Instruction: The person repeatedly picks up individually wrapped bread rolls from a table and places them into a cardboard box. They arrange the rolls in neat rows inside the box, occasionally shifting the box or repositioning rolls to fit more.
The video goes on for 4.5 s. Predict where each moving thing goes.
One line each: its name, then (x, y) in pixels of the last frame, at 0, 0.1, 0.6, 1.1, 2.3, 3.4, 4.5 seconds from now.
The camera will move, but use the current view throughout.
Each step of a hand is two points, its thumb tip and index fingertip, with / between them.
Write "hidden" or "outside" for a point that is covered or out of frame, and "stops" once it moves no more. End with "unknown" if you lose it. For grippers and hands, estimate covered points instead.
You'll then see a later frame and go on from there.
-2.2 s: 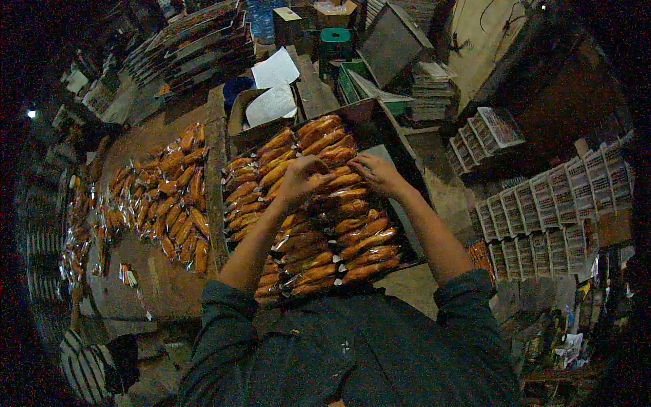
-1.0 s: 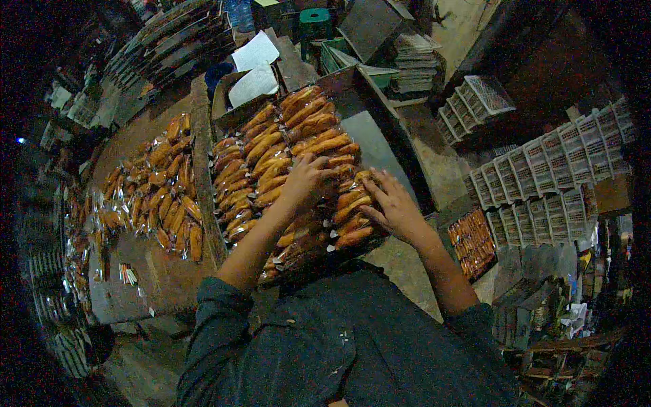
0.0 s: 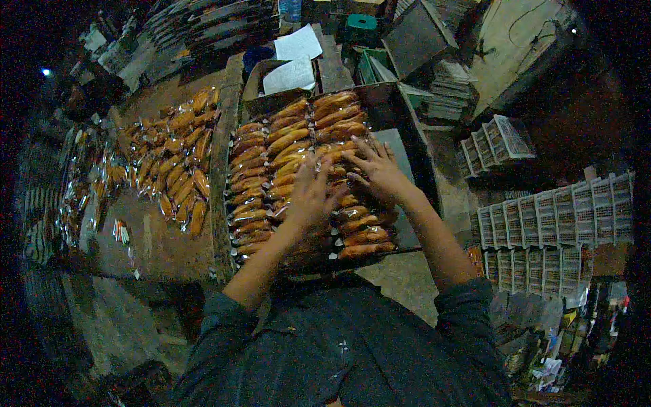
wrapped bread roll: (344, 173) (344, 173) (357, 170) (361, 168) (355, 169) stops
left hand: (343, 191)/(333, 162) (329, 180)/(325, 159) (336, 180)/(334, 171) (349, 193)/(366, 173) (348, 162)/(332, 135) (343, 122)/(331, 93) (236, 240)/(226, 227)
right hand: (352, 176)/(344, 152) (353, 173)/(347, 149) (388, 144)/(382, 145) (382, 145)/(361, 160) (373, 106)/(356, 117) (381, 95)/(359, 102) (427, 178)/(446, 159)

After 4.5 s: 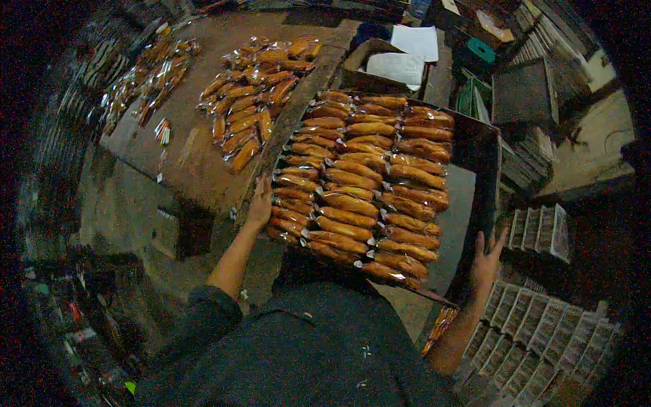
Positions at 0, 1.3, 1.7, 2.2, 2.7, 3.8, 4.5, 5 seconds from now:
right hand: (479, 233)/(502, 224) (503, 242)/(495, 233) (504, 239)/(492, 231) (503, 241)/(487, 230) (501, 241)/(486, 234) stops

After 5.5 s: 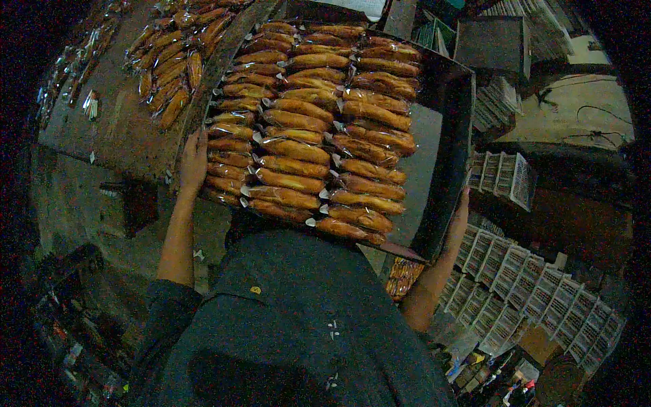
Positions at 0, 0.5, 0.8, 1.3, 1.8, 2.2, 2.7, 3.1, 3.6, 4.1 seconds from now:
bunch of wrapped bread rolls: hidden hidden hidden hidden (165, 78) (165, 78) (179, 79) (171, 85) (179, 100) (166, 104)
wrapped bread roll: (166, 96) (166, 96) (166, 96) (166, 96) (166, 96) (166, 96) (166, 96) (166, 96) (166, 96) (150, 110)
left hand: (204, 137)/(198, 131) (202, 138)/(198, 132) (203, 139)/(198, 130) (203, 148)/(199, 131) (211, 149)/(207, 133) (218, 184)/(217, 148) (167, 92)/(159, 80) (161, 122)/(163, 103) (147, 135)/(145, 117) (162, 128)/(165, 110)
right hand: (468, 189)/(447, 184) (469, 193)/(453, 183) (468, 189)/(450, 182) (467, 194)/(468, 183) (464, 199)/(460, 192) (329, 83)/(370, 64) (217, 102)/(231, 82) (190, 120)/(204, 93) (196, 104)/(195, 83) (182, 123)/(191, 98)

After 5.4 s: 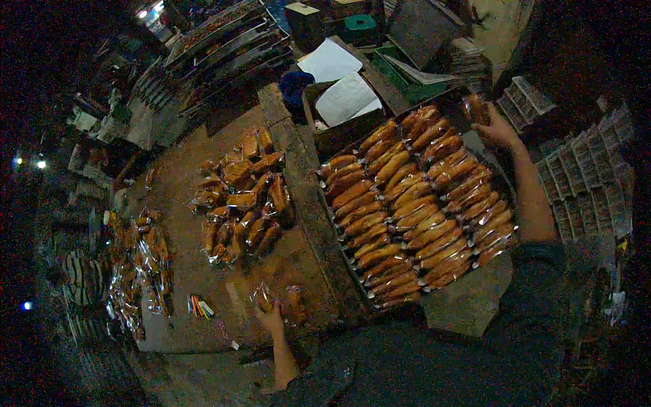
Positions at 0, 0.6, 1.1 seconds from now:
bunch of wrapped bread rolls: (475, 109) (467, 128) (467, 128)
wrapped bread roll: (263, 298) (262, 314) (271, 276)
wrapped bread roll: (296, 303) (296, 303) (302, 267)
left hand: (275, 300)/(256, 298) (271, 314)/(247, 321) (295, 278)/(296, 274)
right hand: (470, 122)/(482, 100) (463, 116)/(463, 101) (379, 232)/(368, 204)

